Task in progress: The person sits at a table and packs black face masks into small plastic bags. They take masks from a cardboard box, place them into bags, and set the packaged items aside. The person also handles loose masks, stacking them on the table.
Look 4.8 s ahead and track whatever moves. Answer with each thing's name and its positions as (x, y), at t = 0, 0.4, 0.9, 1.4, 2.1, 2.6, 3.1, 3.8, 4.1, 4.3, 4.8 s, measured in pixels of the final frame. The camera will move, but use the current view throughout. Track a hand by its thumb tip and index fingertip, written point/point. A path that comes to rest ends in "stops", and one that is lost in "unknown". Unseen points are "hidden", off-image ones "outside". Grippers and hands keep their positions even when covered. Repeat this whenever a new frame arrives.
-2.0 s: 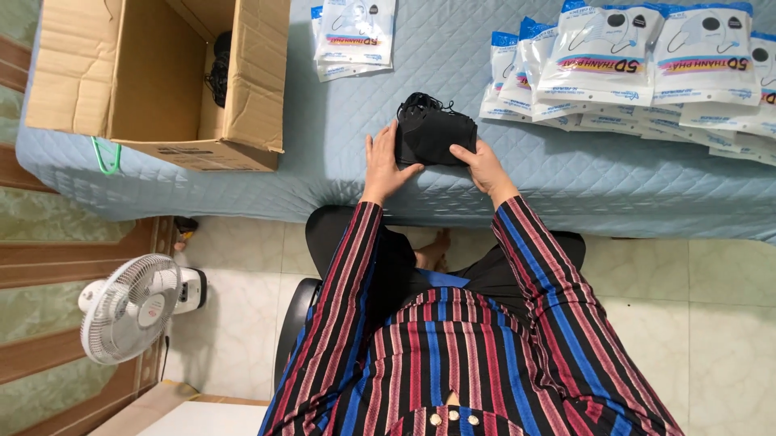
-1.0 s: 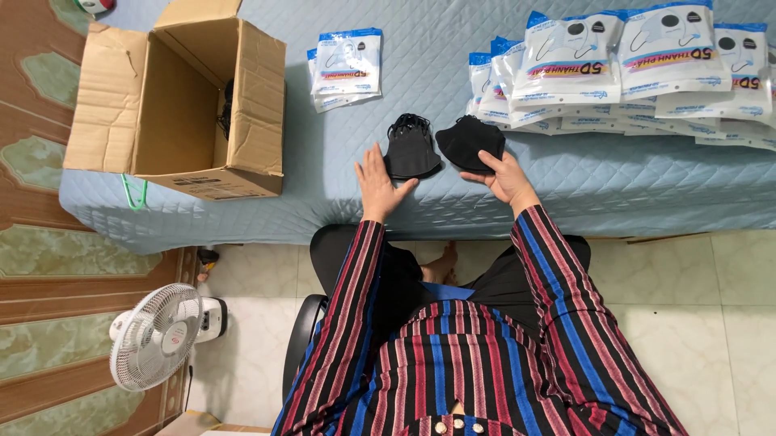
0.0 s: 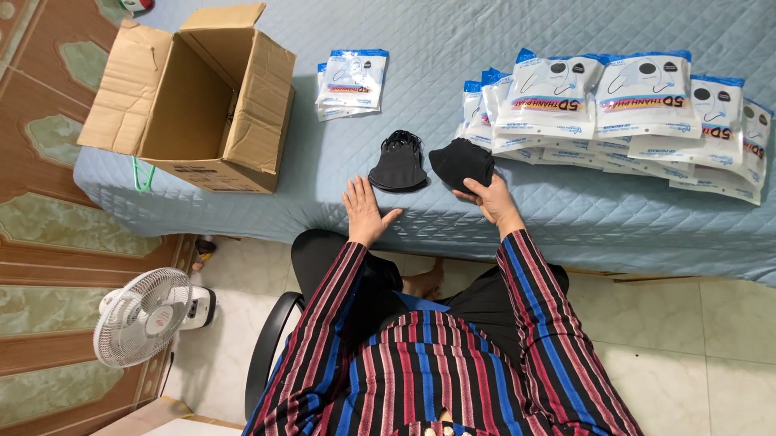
bunch of black face masks: (461, 165) (463, 164) (463, 167) (410, 231) (425, 254) (431, 237) (461, 231) (482, 237) (474, 237) (465, 236) (431, 228)
black face mask: hidden hidden hidden hidden hidden hidden (396, 209) (394, 161) (394, 160) (389, 158) (376, 154)
left hand: (404, 212)/(365, 177) (404, 211)/(366, 177) (394, 219)/(367, 185) (387, 230)/(385, 209) (400, 247)/(402, 229) (397, 230)/(396, 215) (372, 215)/(377, 204) (377, 173)/(375, 162) (373, 170)/(370, 158) (371, 167)/(356, 155) (403, 225)/(398, 198)
right hand: (461, 179)/(465, 165) (472, 170)/(468, 163) (468, 176)/(470, 168) (417, 243)/(418, 230) (470, 249)/(428, 242) (441, 247)/(424, 240) (466, 236)/(449, 227) (500, 238)/(474, 229) (480, 246)/(468, 230) (469, 245)/(461, 226) (433, 241)/(433, 222)

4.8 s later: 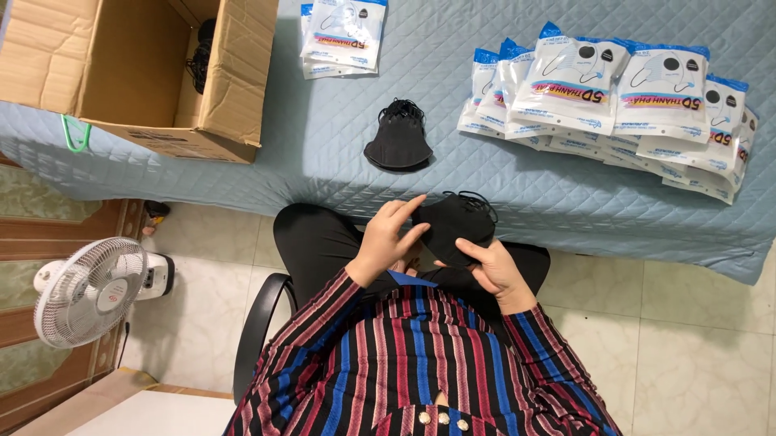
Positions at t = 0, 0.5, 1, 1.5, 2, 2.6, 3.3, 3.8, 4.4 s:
bunch of black face masks: (456, 229) (447, 230) (446, 233) (489, 224) (496, 230) (478, 230) (442, 246) (443, 249) (455, 240)
black face mask: hidden hidden hidden (383, 191) (402, 124) (398, 141) stops
left hand: (427, 225)/(424, 197) (418, 225)/(408, 202) (410, 226)/(406, 221) (361, 198)/(363, 188) (374, 136)/(371, 121) (378, 151)/(357, 136) (414, 240)/(412, 222) (411, 244)/(409, 240) (390, 227)/(393, 215)
right hand: (456, 242)/(454, 220) (444, 238)/(442, 221) (450, 242)/(446, 227) (489, 232)/(485, 215) (499, 237)/(494, 219) (486, 238)/(481, 220) (442, 251)/(438, 238) (443, 253)/(439, 242) (459, 245)/(455, 234)

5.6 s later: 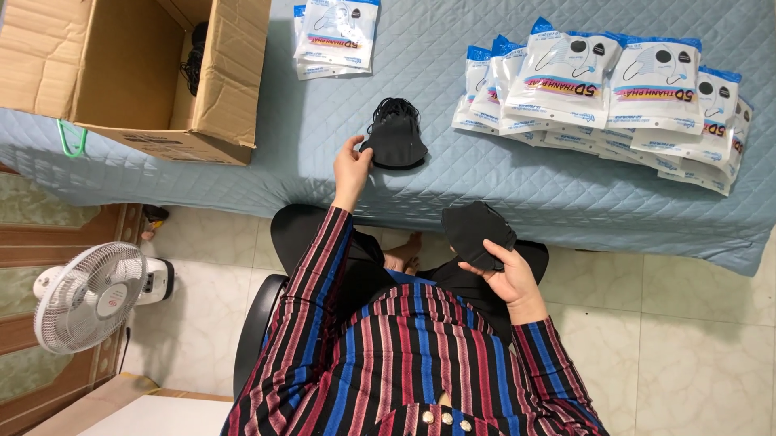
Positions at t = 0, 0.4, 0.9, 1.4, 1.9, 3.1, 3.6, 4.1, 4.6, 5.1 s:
bunch of black face masks: (478, 234) (454, 222) (421, 216) (419, 217) (437, 209) (476, 238) (469, 238) (465, 238) (460, 234) (455, 231)
black face mask: hidden hidden hidden hidden (398, 201) (393, 138) stops
left hand: (370, 151)/(363, 138) (391, 178)/(398, 170) (388, 219)/(385, 201) (383, 219)/(379, 203) (367, 207)/(368, 205) (370, 151)/(367, 141) (375, 152)/(363, 138) (393, 168)/(363, 117) (413, 195)/(410, 179) (426, 227)/(429, 210)
right hand: (483, 241)/(477, 228) (459, 228)/(455, 216) (420, 223)/(416, 211) (424, 218)/(418, 211) (440, 206)/(430, 202) (488, 242)/(478, 239) (481, 243)/(472, 238) (479, 243)/(467, 239) (476, 234)/(461, 232) (467, 233)/(457, 229)

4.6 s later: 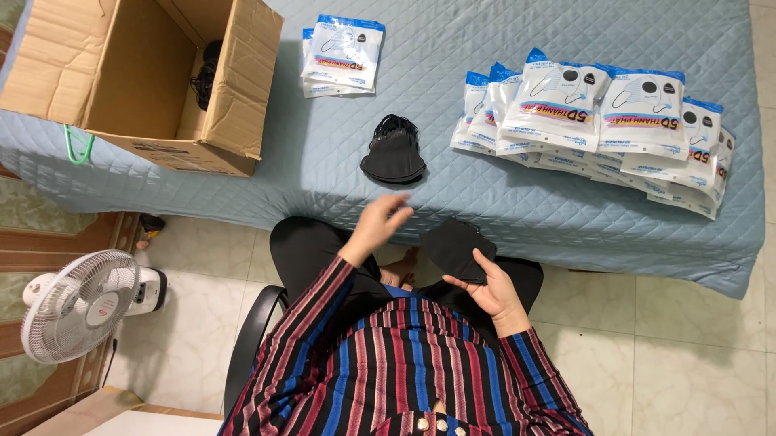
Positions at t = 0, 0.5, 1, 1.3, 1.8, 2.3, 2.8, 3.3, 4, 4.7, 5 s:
bunch of black face masks: (458, 251) (454, 248) (474, 245) (478, 245) (481, 249) (476, 249) (469, 249) (457, 248) (461, 252) (484, 246) (484, 246)
black face mask: hidden hidden (407, 207) (399, 229) (399, 141) (396, 156) (393, 155) (393, 155) (393, 155) (393, 155) hidden
black face mask: hidden hidden hidden hidden hidden hidden hidden hidden (443, 239) (399, 228) (414, 156)
left hand: (414, 211)/(411, 196) (426, 243)/(429, 226) (384, 210)/(386, 197) (386, 222)/(391, 211) (378, 148)/(376, 136) (372, 165)/(367, 152) (390, 185)/(386, 173) (432, 244)/(431, 224) (418, 234)/(420, 218) (386, 217)/(391, 207) (385, 161)/(388, 143)
right hand: (475, 251)/(460, 249) (465, 250)/(456, 246) (484, 244)/(472, 241) (488, 242)/(474, 240) (490, 246)/(478, 243) (485, 247)/(472, 244) (487, 243)/(469, 243) (471, 248)/(457, 246) (468, 252)/(459, 244) (489, 245)/(481, 238) (490, 248)/(480, 239)

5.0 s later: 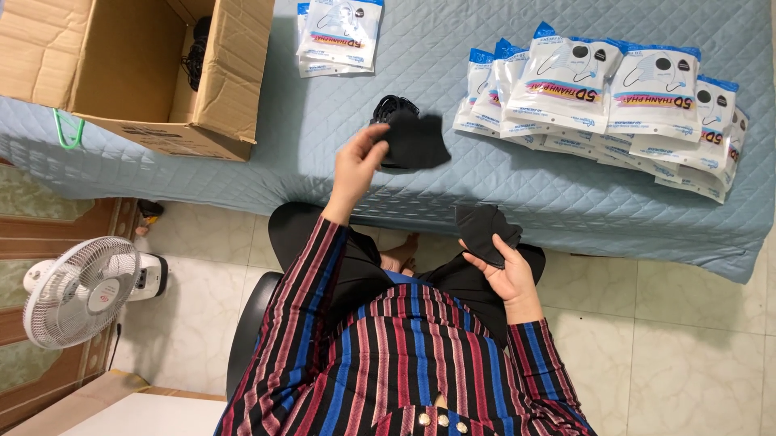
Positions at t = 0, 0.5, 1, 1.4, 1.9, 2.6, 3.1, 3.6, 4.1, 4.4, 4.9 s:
bunch of black face masks: (486, 233) (484, 237) (474, 226) (458, 231) (451, 239) (471, 240) (479, 238) (485, 240) (482, 240) (481, 240) (466, 238)
black face mask: (415, 140) (395, 140) (393, 141) (393, 141) (393, 141) (393, 141) (393, 141) hidden hidden hidden hidden
black face mask: hidden hidden hidden hidden hidden (429, 213) (414, 189) (393, 124) (394, 138) stops
left hand: (384, 145)/(387, 126) (371, 151)/(364, 137) (396, 175)/(399, 163) (428, 210)/(429, 194) (426, 232)/(428, 219) (403, 210)/(409, 199) (388, 190)/(391, 183) (368, 133)/(368, 122) (367, 147)/(366, 134) (367, 146)/(353, 130) (433, 206)/(436, 199)
right hand: (491, 235)/(482, 225) (490, 237)/(479, 228) (481, 228)/(471, 216) (463, 232)/(453, 222) (456, 240)/(448, 232) (472, 236)/(463, 229) (484, 237)/(476, 229) (490, 238)/(480, 230) (487, 239)/(479, 230) (492, 236)/(477, 230) (477, 234)/(461, 232)

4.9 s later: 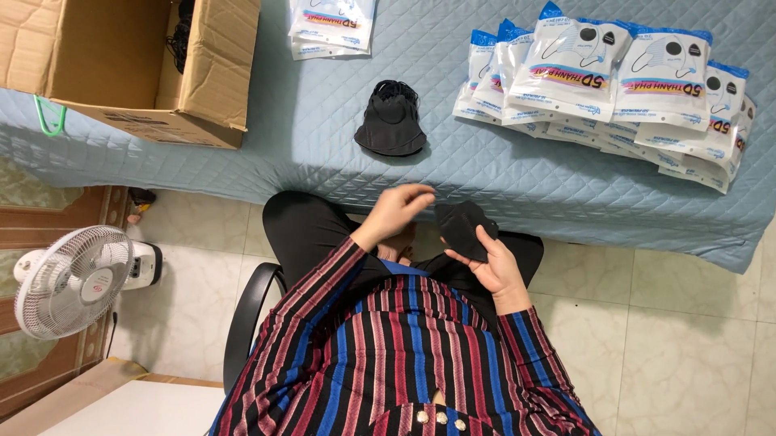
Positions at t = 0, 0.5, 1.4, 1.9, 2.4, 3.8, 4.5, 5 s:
black face mask: hidden hidden (435, 206) (417, 169) (398, 108) (388, 125) (388, 125) hidden
black face mask: hidden hidden hidden (473, 231) (474, 231) (454, 237) (434, 208) (402, 114)
left hand: (432, 197)/(436, 189) (439, 223)/(442, 211) (412, 198)/(417, 186) (395, 164)/(400, 153) (370, 117)/(372, 106) (439, 224)/(441, 218) (417, 204)/(422, 196) (377, 127)/(375, 113)
right hand: (477, 225)/(461, 224) (472, 231)/(461, 228) (486, 230)/(475, 225) (489, 230)/(479, 223) (491, 231)/(481, 223) (469, 235)/(459, 231) (478, 238)/(467, 220) (481, 238)/(469, 221)

